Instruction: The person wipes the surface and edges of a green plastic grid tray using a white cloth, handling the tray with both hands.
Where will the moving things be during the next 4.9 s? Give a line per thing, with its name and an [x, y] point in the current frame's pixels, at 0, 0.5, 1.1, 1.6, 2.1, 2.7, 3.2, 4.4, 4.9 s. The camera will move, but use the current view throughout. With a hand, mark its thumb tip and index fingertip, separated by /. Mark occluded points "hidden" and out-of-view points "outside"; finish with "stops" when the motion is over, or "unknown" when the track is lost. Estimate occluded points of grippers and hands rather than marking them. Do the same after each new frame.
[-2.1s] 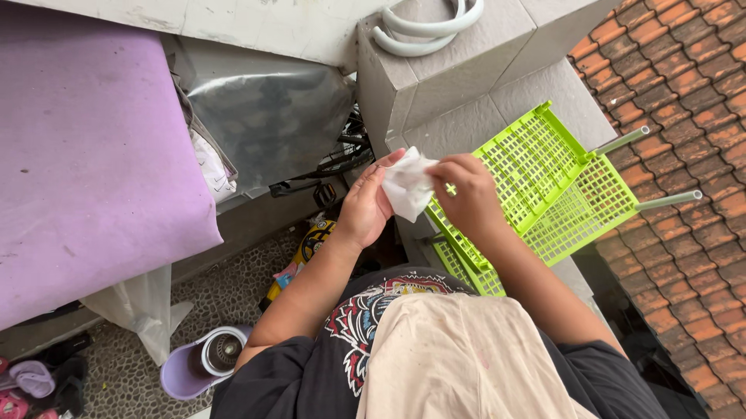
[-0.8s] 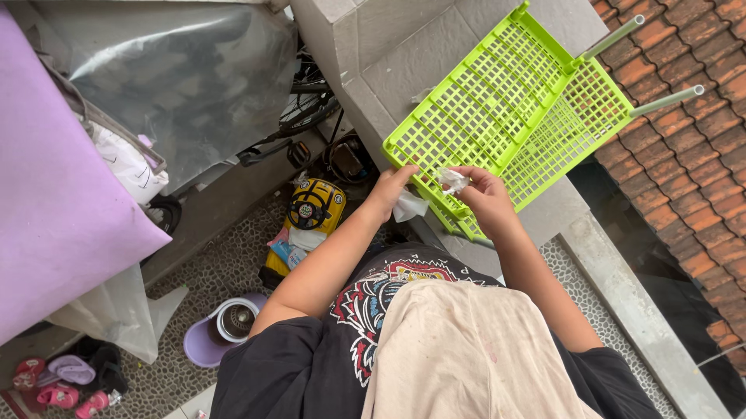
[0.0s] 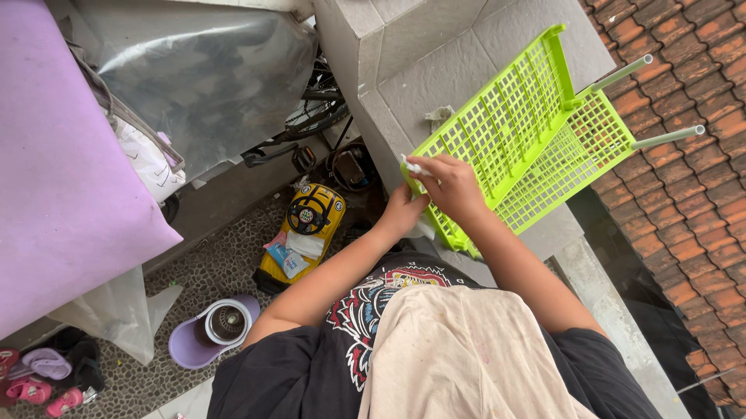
green plastic grid tray: [499, 137] [506, 122] [560, 101] [567, 113] [557, 143] [554, 178] [546, 124] [597, 137] [625, 155]
large white wipe: [422, 229] [409, 225] [416, 229] [422, 239] [409, 250] [403, 247] [398, 244] [382, 258] [384, 261]
small crumpled white wipe piece: [414, 166] [438, 167] [420, 179] [421, 179] [433, 180] [425, 190] [445, 201] [530, 190] [542, 189]
left hand: [430, 195]/[430, 178] [412, 190]/[420, 174] [415, 195]/[424, 171] [424, 204]/[432, 178] [417, 214]/[427, 192] [414, 219]/[425, 199] [393, 204]/[404, 167] [376, 225]/[390, 182] [380, 234]/[397, 187]
right hand: [415, 175]/[409, 159] [444, 178]/[436, 155] [427, 190]/[422, 176] [440, 191]/[432, 179] [449, 189]/[436, 183] [442, 199]/[432, 192] [459, 218]/[450, 211] [526, 202]/[536, 191] [538, 192]/[550, 187]

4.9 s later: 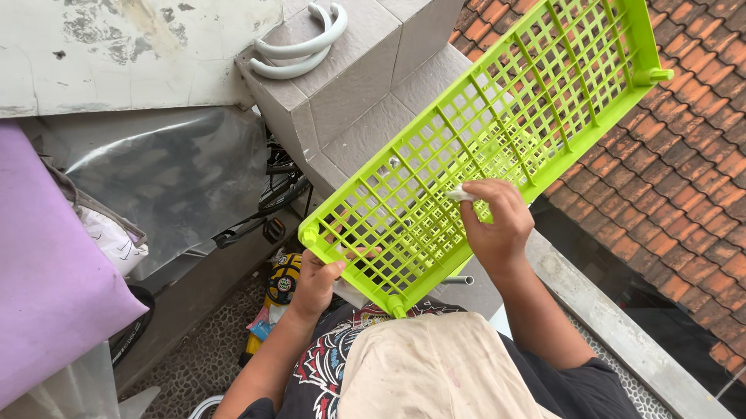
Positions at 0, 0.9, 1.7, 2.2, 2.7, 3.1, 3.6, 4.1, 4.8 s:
green plastic grid tray: [484, 149] [504, 149] [485, 144] [497, 144] [492, 146] [472, 134] [473, 108] [458, 113] [417, 101]
large white wipe: [350, 289] [353, 276] [351, 276] [358, 277] [361, 277] [356, 265] [376, 257] [331, 215] [366, 215]
small crumpled white wipe piece: [460, 193] [443, 190] [447, 179] [413, 171] [401, 168] [504, 170] hidden hidden [532, 173]
left hand: [341, 265]/[349, 221] [343, 253]/[357, 222] [345, 251]/[361, 231] [354, 253]/[368, 226] [357, 252]/[372, 230] [343, 238]/[358, 214] [363, 232]/[359, 194] [321, 193]/[341, 167] [357, 197]/[370, 177]
right hand: [460, 197]/[465, 190] [451, 193]/[456, 188] [453, 181]/[457, 180] [418, 177]/[412, 173] [410, 174]/[405, 170] [511, 169]/[503, 161] [504, 182]/[496, 163] [510, 177]/[498, 162] [521, 185]/[536, 154]

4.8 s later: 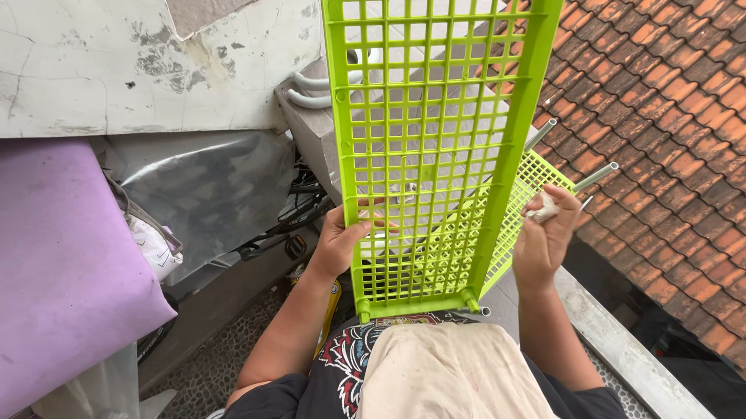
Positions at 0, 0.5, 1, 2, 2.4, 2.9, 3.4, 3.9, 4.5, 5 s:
green plastic grid tray: [429, 134] [431, 124] [426, 126] [418, 143] [412, 138] [440, 131] [446, 130] [451, 129] [449, 126] [462, 136]
small crumpled white wipe piece: [542, 208] [439, 204] [429, 219] [428, 230] [449, 220] [417, 198] [403, 209] [441, 192] [434, 195] [445, 180]
left hand: [367, 223]/[381, 205] [367, 231]/[385, 208] [367, 231]/[383, 204] [364, 220]/[380, 197] [362, 221]/[376, 197] [379, 235]/[396, 217] [379, 236]/[395, 215] [379, 237]/[396, 215] [373, 237]/[389, 217] [377, 247]/[395, 231]
right hand: [531, 220]/[546, 190] [442, 207]/[436, 197] [431, 221]/[425, 210] [430, 235]/[428, 223] [451, 224]/[451, 209] [422, 208]/[423, 195] [403, 217]/[396, 209] [450, 195]/[450, 185] [436, 209]/[437, 194] [443, 189]/[450, 178]

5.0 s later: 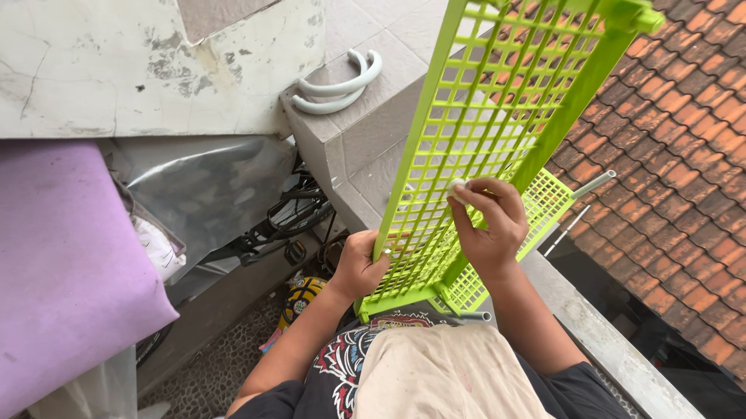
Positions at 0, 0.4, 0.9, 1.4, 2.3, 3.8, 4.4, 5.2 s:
green plastic grid tray: [472, 145] [480, 158] [483, 174] [472, 183] [445, 216] [432, 208] [429, 226] [477, 240]
small crumpled white wipe piece: [456, 187] [465, 196] [501, 206] hidden hidden [375, 234] [443, 201] [517, 201]
left hand: [387, 253]/[405, 237] [389, 256]/[407, 240] [393, 256]/[411, 240] [381, 257]/[400, 246] [371, 208]/[386, 203] [371, 218]/[373, 213] [374, 219]/[385, 214] [428, 242]/[416, 244]
right hand: [454, 196]/[461, 186] [465, 199]/[473, 194] [510, 205]/[503, 200] [551, 197]/[544, 186] [502, 184]/[506, 189] [382, 231]/[380, 221] [443, 198]/[448, 194] [497, 217]/[482, 206]

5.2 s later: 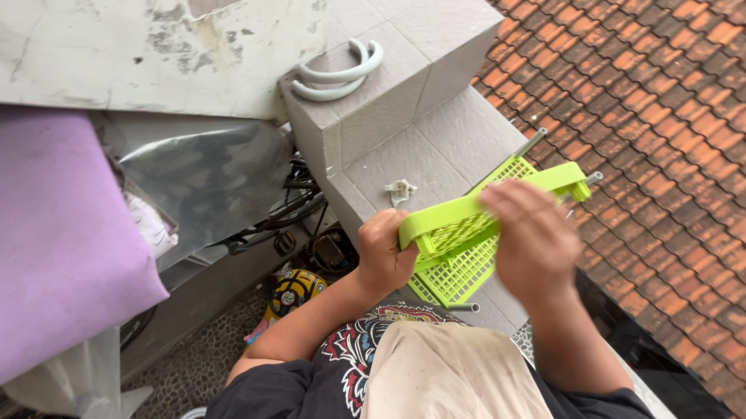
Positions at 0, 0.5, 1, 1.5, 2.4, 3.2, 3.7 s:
green plastic grid tray: [472, 230] [503, 234] [498, 234] [497, 231] [395, 202] [283, 205] [282, 185]
large white wipe: hidden hidden hidden hidden [343, 212] [241, 235] [243, 215]
small crumpled white wipe piece: [516, 190] [565, 192] [606, 194] [641, 196] [528, 181] [402, 172] [388, 139]
left hand: [424, 230]/[411, 232] [447, 238]/[447, 231] [448, 231]/[440, 229] [439, 224]/[431, 222] [325, 195]/[335, 191] [210, 223]/[223, 217] [204, 204]/[217, 197]
right hand: [495, 206]/[481, 194] [553, 207]/[543, 200] [564, 206]/[553, 196] [649, 198]/[648, 184] [527, 189]/[534, 183] [404, 174]/[405, 168] [383, 152]/[376, 149]

